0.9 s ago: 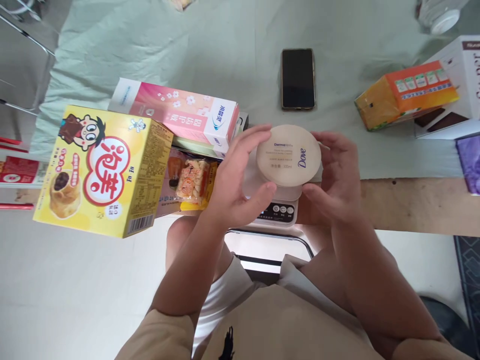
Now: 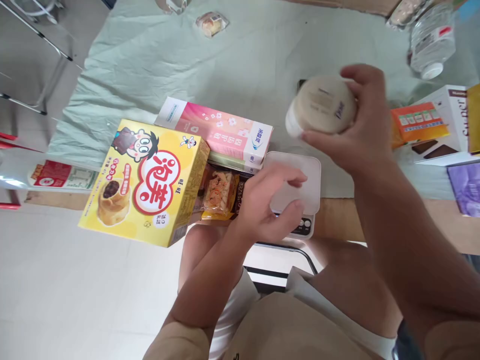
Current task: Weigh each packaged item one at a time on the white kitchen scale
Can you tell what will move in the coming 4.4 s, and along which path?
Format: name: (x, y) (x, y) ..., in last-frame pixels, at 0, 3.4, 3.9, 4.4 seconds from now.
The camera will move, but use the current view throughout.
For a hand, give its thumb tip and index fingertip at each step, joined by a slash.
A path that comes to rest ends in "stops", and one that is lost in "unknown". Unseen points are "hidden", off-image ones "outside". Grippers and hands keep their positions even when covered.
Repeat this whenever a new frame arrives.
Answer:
round white Dove jar: (323, 106) (272, 114) stops
orange soap pack: (417, 124) (319, 177) (330, 181) (330, 181)
left hand: (307, 204)/(310, 188) (300, 204)/(302, 149) (288, 170)/(296, 185) (310, 186)/(295, 196)
right hand: (295, 140)/(324, 82) (338, 184)/(324, 153) (367, 190)/(353, 161) (366, 192)/(354, 162)

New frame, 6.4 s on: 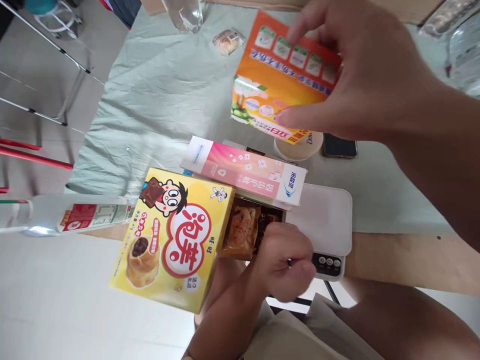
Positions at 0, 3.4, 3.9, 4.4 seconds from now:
orange soap pack: (285, 80) (256, 115) stops
tall yellow COME ON WATER carton: hidden hidden outside (373, 214)

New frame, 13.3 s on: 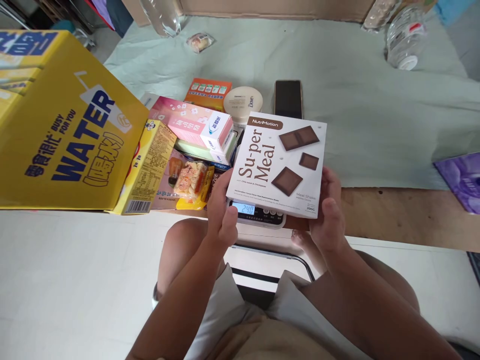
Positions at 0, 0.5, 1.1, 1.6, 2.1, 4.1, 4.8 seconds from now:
white Su-per Meal box: (278, 165) (276, 164) (336, 104) (232, 78) (230, 84) (218, 84) (218, 84)
purple tissue pack: (460, 179) (460, 179) (460, 179) (460, 179) hidden outside (375, 153)
left hand: (233, 211)/(238, 177) (233, 211)/(239, 178) (276, 262)/(281, 194) (195, 126)/(228, 153) (177, 122)/(213, 148) outside/(471, 148) unknown
right hand: (324, 197)/(313, 169) (307, 188)/(310, 160) (360, 132)/(369, 107) (239, 68)/(259, 51) (240, 82)/(251, 69) outside (387, 190)/(391, 168)

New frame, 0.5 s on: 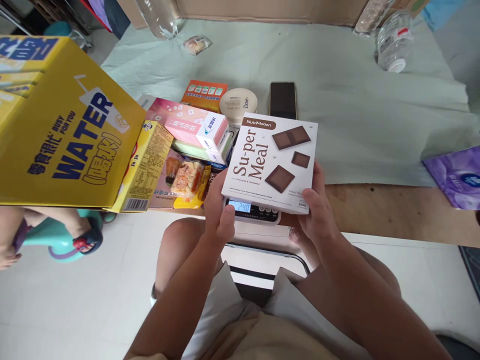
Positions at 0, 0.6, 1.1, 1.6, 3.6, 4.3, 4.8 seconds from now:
white Su-per Meal box: (271, 163) (327, 105) (228, 80) (227, 85) (215, 86) stops
purple tissue pack: (455, 178) (455, 178) (455, 178) hidden outside (358, 151) (262, 168)
left hand: (229, 208)/(235, 177) (262, 248)/(270, 189) (188, 125)/(222, 152) (173, 122)/(208, 147) (475, 152)/(458, 147) unknown
right hand: (300, 185)/(305, 159) (349, 131)/(357, 108) (235, 70)/(254, 54) (236, 84)/(246, 71) outside (369, 185)/(373, 165) (320, 198)/(327, 173)

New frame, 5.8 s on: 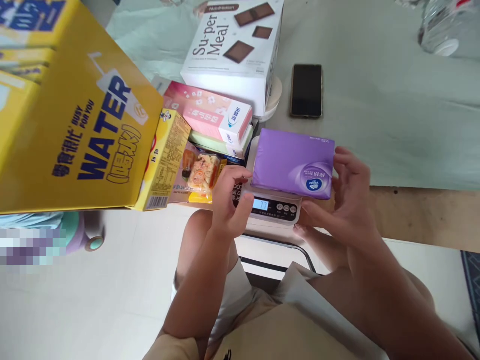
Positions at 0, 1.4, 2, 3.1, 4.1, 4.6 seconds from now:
purple tissue pack: (293, 164) (185, 42) (192, 60) stops
dark green glass bottle: hidden hidden hidden outside (317, 126) (319, 136)
left hand: (250, 195)/(252, 176) (218, 193)/(239, 183) (234, 198)/(253, 187) outside (346, 209)/(293, 129) (301, 200)/(274, 144)
right hand: (301, 202)/(329, 160) (212, 125)/outside (332, 170)/(363, 94) outside (319, 200)/(335, 160) (301, 187)/(316, 152)

